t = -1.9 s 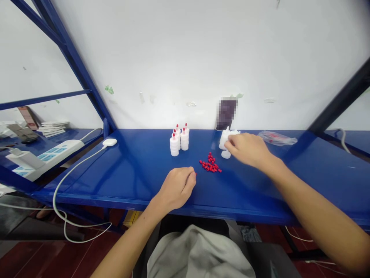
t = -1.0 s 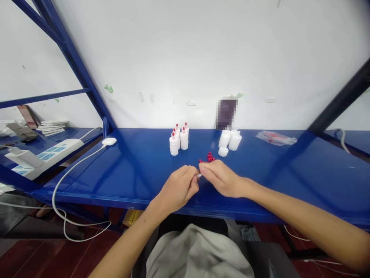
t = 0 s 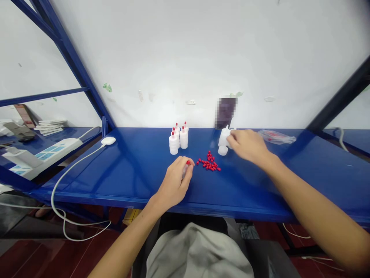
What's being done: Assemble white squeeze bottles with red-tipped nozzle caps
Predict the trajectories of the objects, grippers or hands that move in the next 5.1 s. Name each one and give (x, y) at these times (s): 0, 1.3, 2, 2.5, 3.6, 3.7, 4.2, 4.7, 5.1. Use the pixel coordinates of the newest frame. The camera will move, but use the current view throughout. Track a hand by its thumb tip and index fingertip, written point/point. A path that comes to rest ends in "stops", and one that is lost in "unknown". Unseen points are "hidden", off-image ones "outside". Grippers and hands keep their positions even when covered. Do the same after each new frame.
white nozzle cap stack with red tip: (186, 168) (192, 175) (191, 170) (190, 176) (225, 134) (225, 134) hidden hidden hidden
white nozzle cap stack with red tip: (173, 145) (173, 145) (173, 145) (173, 145) (173, 145) (173, 145) (173, 148) (183, 163) (188, 170)
left hand: (192, 167)/(194, 167) (197, 176)/(195, 173) (196, 172)/(197, 170) (199, 176)/(194, 178) (187, 160)/(185, 161) (177, 152)/(174, 152) (178, 146)/(172, 144) (188, 164)/(188, 160) (195, 171)/(192, 167)
right hand: (230, 137)/(231, 144) (206, 159)/(214, 164) (226, 139)/(231, 146) (195, 175)/(202, 180) (225, 135)/(226, 142) (230, 133)/(230, 139) (219, 139)/(219, 141) (195, 171)/(192, 164) (199, 168)/(201, 163)

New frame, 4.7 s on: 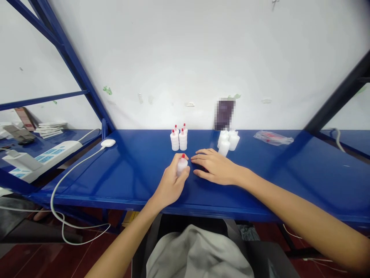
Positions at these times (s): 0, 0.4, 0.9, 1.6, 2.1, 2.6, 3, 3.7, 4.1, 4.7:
white nozzle cap stack with red tip: (182, 165) (186, 172) (192, 181) (190, 176) (189, 177) (184, 172) (189, 175) (187, 171) (191, 171) (188, 169)
white nozzle cap: hidden hidden hidden (197, 172) (217, 156) (230, 151) stops
left hand: (187, 166)/(187, 162) (194, 173)/(191, 169) (199, 182)/(197, 182) (198, 177)/(194, 172) (197, 176)/(195, 175) (190, 171)/(189, 172) (192, 176)/(189, 180) (190, 172)/(192, 170) (198, 176)/(197, 167) (192, 172)/(194, 171)
right hand: (194, 172)/(191, 166) (198, 170)/(200, 165) (198, 164)/(209, 174) (201, 164)/(209, 171) (216, 151)/(226, 159) (230, 147)/(239, 154) (194, 173)/(202, 175) (206, 159)/(213, 163) (198, 164)/(205, 171) (239, 135)/(242, 142)

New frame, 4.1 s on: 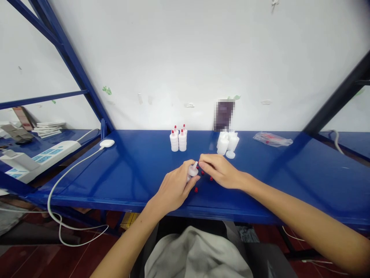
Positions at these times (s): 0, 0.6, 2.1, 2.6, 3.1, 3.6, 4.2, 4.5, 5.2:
white nozzle cap stack with red tip: (191, 172) (188, 170) (194, 180) (189, 172) (184, 168) (190, 181) (182, 171) (185, 168) (180, 177)
left hand: (198, 177)/(197, 168) (192, 172)/(194, 172) (194, 179)/(194, 182) (194, 174)/(195, 173) (185, 170)/(189, 171) (196, 185)/(192, 186) (192, 174)/(186, 165) (198, 177)/(191, 167) (191, 193)/(184, 191)
right hand: (198, 164)/(205, 172) (239, 136)/(242, 143) (195, 172)/(204, 179) (201, 166)/(208, 170) (237, 136)/(239, 144) (228, 140)/(233, 145) (214, 178)/(212, 175) (211, 176)/(211, 180) (198, 175)/(199, 176)

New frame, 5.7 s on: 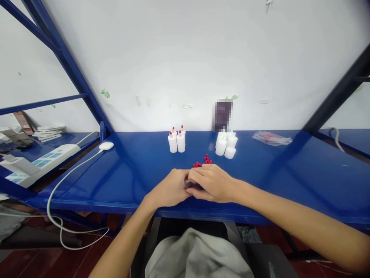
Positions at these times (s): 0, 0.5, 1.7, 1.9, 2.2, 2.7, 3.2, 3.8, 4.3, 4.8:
white nozzle cap stack with red tip: (188, 182) (185, 181) (185, 183) (187, 179) (189, 181) (184, 185) (186, 175) (233, 136) (230, 136) hidden
white nozzle cap stack with red tip: (181, 143) (181, 143) (181, 143) (181, 143) (181, 143) (181, 143) (181, 143) (181, 143) (184, 146) (182, 155)
left hand: (193, 189)/(194, 190) (194, 180)/(191, 187) (190, 182)/(192, 189) (190, 177)/(191, 186) (200, 183)/(195, 184) (195, 180)/(190, 190) (188, 170)/(190, 174) (181, 142)/(179, 135) (186, 138)/(183, 138) (183, 147)/(182, 149)
right hand: (187, 189)/(192, 184) (197, 167)/(207, 175) (235, 138)/(239, 145) (229, 139)/(235, 144) (195, 178)/(201, 179) (201, 165)/(208, 170) (191, 183)/(197, 184) (238, 132)/(239, 138) (230, 137)/(232, 142) (193, 182)/(187, 177)

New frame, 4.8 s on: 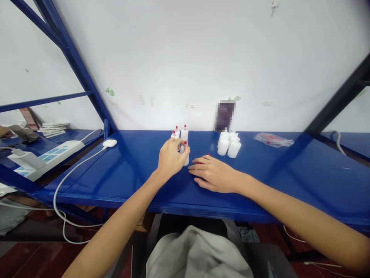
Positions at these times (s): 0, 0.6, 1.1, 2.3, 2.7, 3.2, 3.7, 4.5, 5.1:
white nozzle cap stack with red tip: (185, 154) (182, 170) (191, 181) (186, 174) (190, 176) (184, 170) (193, 175) (192, 181) (190, 182)
left hand: (186, 146)/(185, 148) (189, 167)/(190, 170) (197, 181)/(195, 184) (190, 175)/(190, 173) (195, 177)/(194, 178) (187, 170)/(189, 171) (196, 178)/(197, 177) (201, 182)/(194, 185) (204, 180)/(197, 192)
right hand: (195, 180)/(189, 175) (203, 170)/(203, 171) (198, 173)/(206, 180) (223, 155)/(230, 160) (225, 151)/(233, 159) (202, 187)/(200, 187) (200, 171)/(204, 172) (195, 175)/(203, 181) (200, 174)/(209, 183)

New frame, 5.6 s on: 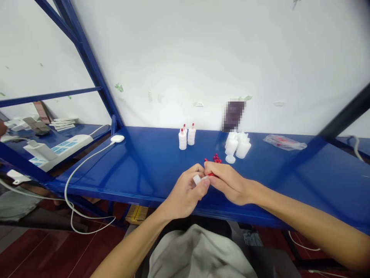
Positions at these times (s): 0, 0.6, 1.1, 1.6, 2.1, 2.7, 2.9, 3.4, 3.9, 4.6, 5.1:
white nozzle cap stack with red tip: (198, 180) (190, 175) (194, 172) (193, 179) (206, 188) (187, 173) (194, 173) (192, 170) (198, 178) (191, 177) (198, 175)
white nozzle cap: hidden hidden hidden (206, 167) (230, 156) stops
small red tip: hidden hidden hidden (213, 186) (213, 186) (213, 186) (241, 195) hidden hidden hidden hidden
left hand: (212, 177)/(202, 193) (201, 174)/(192, 184) (205, 173)/(196, 179) (209, 180)/(204, 167) (218, 196)/(210, 191) (199, 180)/(195, 177) (203, 177)/(198, 178) (195, 169)/(192, 176) (200, 179)/(201, 181) (195, 175)/(195, 178) (205, 182)/(203, 174)
right hand: (207, 178)/(212, 186) (210, 167)/(215, 169) (211, 165)/(217, 170) (214, 160)/(219, 168) (234, 147)/(240, 154) (238, 184)/(237, 181) (247, 199)/(244, 201) (217, 169)/(218, 171) (206, 181)/(206, 175) (211, 155)/(221, 165) (204, 174)/(211, 179)

